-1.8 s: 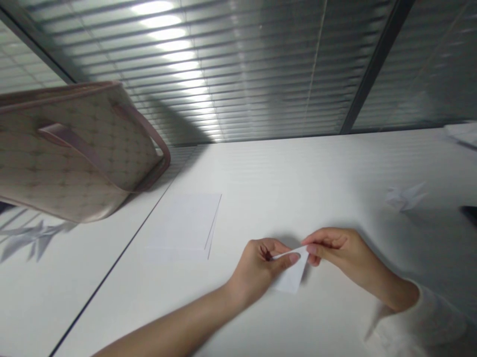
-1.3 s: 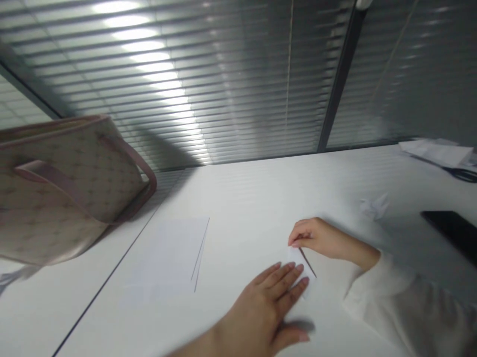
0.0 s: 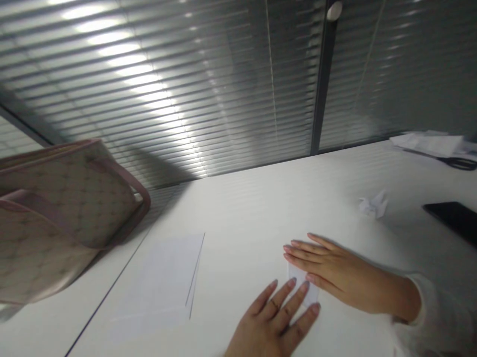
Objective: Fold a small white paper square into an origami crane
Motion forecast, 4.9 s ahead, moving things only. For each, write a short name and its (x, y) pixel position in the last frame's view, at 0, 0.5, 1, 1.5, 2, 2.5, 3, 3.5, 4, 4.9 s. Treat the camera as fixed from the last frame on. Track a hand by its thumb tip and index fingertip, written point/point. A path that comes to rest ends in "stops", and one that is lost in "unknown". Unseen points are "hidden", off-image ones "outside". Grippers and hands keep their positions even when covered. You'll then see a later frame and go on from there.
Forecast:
white paper folded into a diamond: (303, 282) (306, 285) (306, 285) (308, 292) (309, 298) (310, 297) (313, 293) (302, 298) (308, 283) (307, 284)
left hand: (301, 340)/(319, 311) outside/(315, 302) outside/(316, 306) outside/(311, 322) outside/(310, 298) outside/(297, 300) (302, 343)/(309, 297) (294, 333)/(302, 331) (310, 352)/(314, 297) (293, 328)/(305, 293)
right hand: (310, 278)/(284, 261) (316, 284)/(301, 268) (317, 285)/(302, 269) (324, 302)/(303, 304) (350, 316)/(309, 309) (351, 313)/(315, 299) (328, 294)/(307, 264) (320, 294)/(304, 279) (321, 283)/(311, 270) (322, 283)/(305, 284)

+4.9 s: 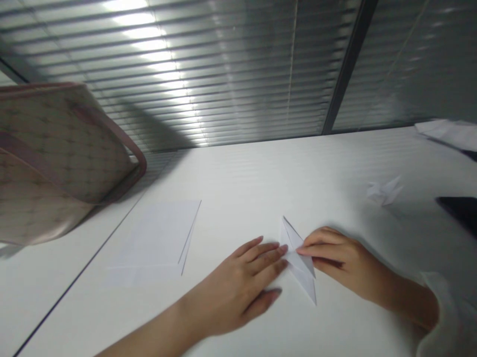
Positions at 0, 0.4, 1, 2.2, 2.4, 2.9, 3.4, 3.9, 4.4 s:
white paper folded into a diamond: (297, 258) (298, 259) (297, 263) (304, 273) (304, 273) (307, 260) (295, 257) (298, 261) (300, 261)
left hand: (278, 294)/(294, 265) (286, 291)/(296, 257) (285, 295)/(296, 261) (289, 326)/(313, 292) (293, 334)/(308, 294) (287, 319)/(299, 270) (284, 321)/(308, 280) (285, 336)/(314, 280) (286, 339)/(316, 284)
right hand: (312, 259)/(295, 257) (314, 267)/(297, 264) (319, 277)/(297, 261) (312, 278)/(286, 249) (314, 278)/(288, 249) (321, 275)/(300, 241) (323, 266)/(299, 245) (315, 267)/(292, 244) (306, 249)/(295, 225)

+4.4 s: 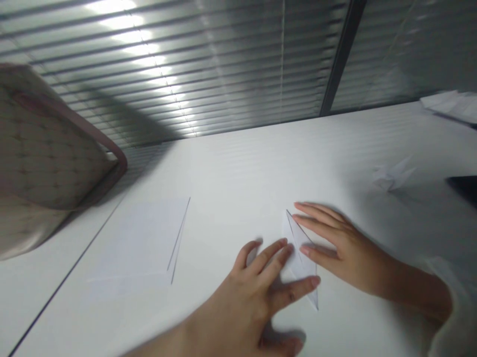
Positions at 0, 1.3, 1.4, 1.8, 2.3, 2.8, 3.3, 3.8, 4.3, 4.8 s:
left hand: (290, 342)/(319, 283) (302, 335)/(298, 271) (296, 318)/(297, 269) (294, 316)/(303, 280) (294, 285)/(303, 278) (294, 285)/(300, 278) (285, 267)/(286, 276) (284, 270)/(283, 275) (284, 273)/(304, 263) (297, 311)/(305, 280)
right hand: (307, 245)/(294, 219) (314, 260)/(297, 246) (318, 266)/(300, 256) (319, 275)/(308, 266) (312, 265)/(306, 270) (312, 252)/(307, 263) (308, 252)/(312, 259) (306, 249)/(312, 259) (309, 247)/(312, 257) (308, 248)/(309, 253)

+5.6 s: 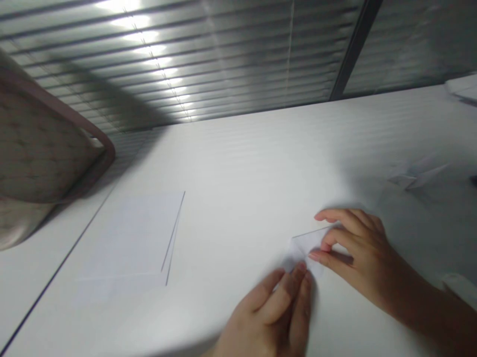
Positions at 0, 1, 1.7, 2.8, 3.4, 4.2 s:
white paper folded into a diamond: (305, 254) (303, 256) (298, 266) (300, 266) (299, 266) (302, 270)
left hand: (301, 323)/(312, 288) (301, 319)/(311, 283) (286, 288)/(284, 284) (267, 279)/(272, 284) (264, 281)/(270, 287) (277, 294)/(284, 286)
right hand: (316, 250)/(331, 257) (325, 266)/(304, 251) (319, 296)/(289, 261) (318, 294)/(289, 258) (318, 294)/(291, 258) (321, 284)/(296, 257)

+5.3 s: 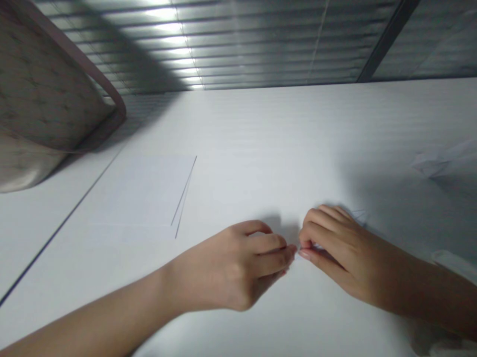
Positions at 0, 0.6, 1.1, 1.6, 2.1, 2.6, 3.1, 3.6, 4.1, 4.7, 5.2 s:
white paper folded into a diamond: (313, 246) (312, 246) (314, 247) (315, 246) (314, 246) (319, 241) (316, 240) (318, 240) (316, 240) (318, 236) (325, 233)
left hand: (286, 273)/(297, 273) (289, 265)/(301, 272) (287, 280)/(297, 285) (289, 278)/(294, 277) (288, 281)/(291, 276) (287, 280)/(286, 279) (287, 280)/(286, 277) (284, 291)/(296, 280) (295, 286)/(309, 257) (293, 288)/(307, 260) (307, 291)/(327, 255)
right hand: (306, 250)/(313, 261) (304, 250)/(312, 261) (306, 246)/(314, 260) (304, 248)/(310, 260) (305, 247)/(311, 261) (307, 246)/(318, 252) (312, 241)/(323, 251) (311, 239)/(321, 248) (312, 237)/(319, 248) (322, 235)/(333, 242) (324, 231)/(333, 238)

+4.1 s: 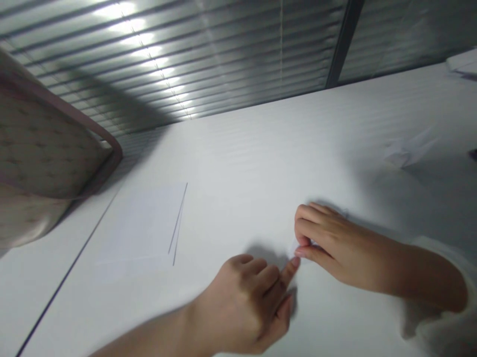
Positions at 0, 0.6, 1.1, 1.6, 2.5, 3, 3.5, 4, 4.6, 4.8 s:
white paper folded into a diamond: (304, 248) (307, 243) (312, 239) (310, 237) (313, 237) (311, 236) (311, 244) (288, 243) (286, 247) (285, 247)
left hand: (288, 297)/(300, 265) (288, 299)/(299, 268) (299, 301)/(313, 262) (300, 298)/(314, 253) (270, 290)/(295, 258) (271, 290)/(288, 269) (258, 291)/(292, 292) (286, 281)/(299, 251) (280, 265)/(285, 267) (279, 264)/(284, 263)
right hand: (301, 245)/(308, 255) (311, 242)/(321, 247) (313, 237)/(320, 243) (311, 237)/(317, 232) (324, 231)/(334, 221) (324, 232)/(333, 221) (316, 239)/(326, 222) (305, 283)/(301, 263) (316, 259)/(299, 268) (305, 256)/(297, 263)

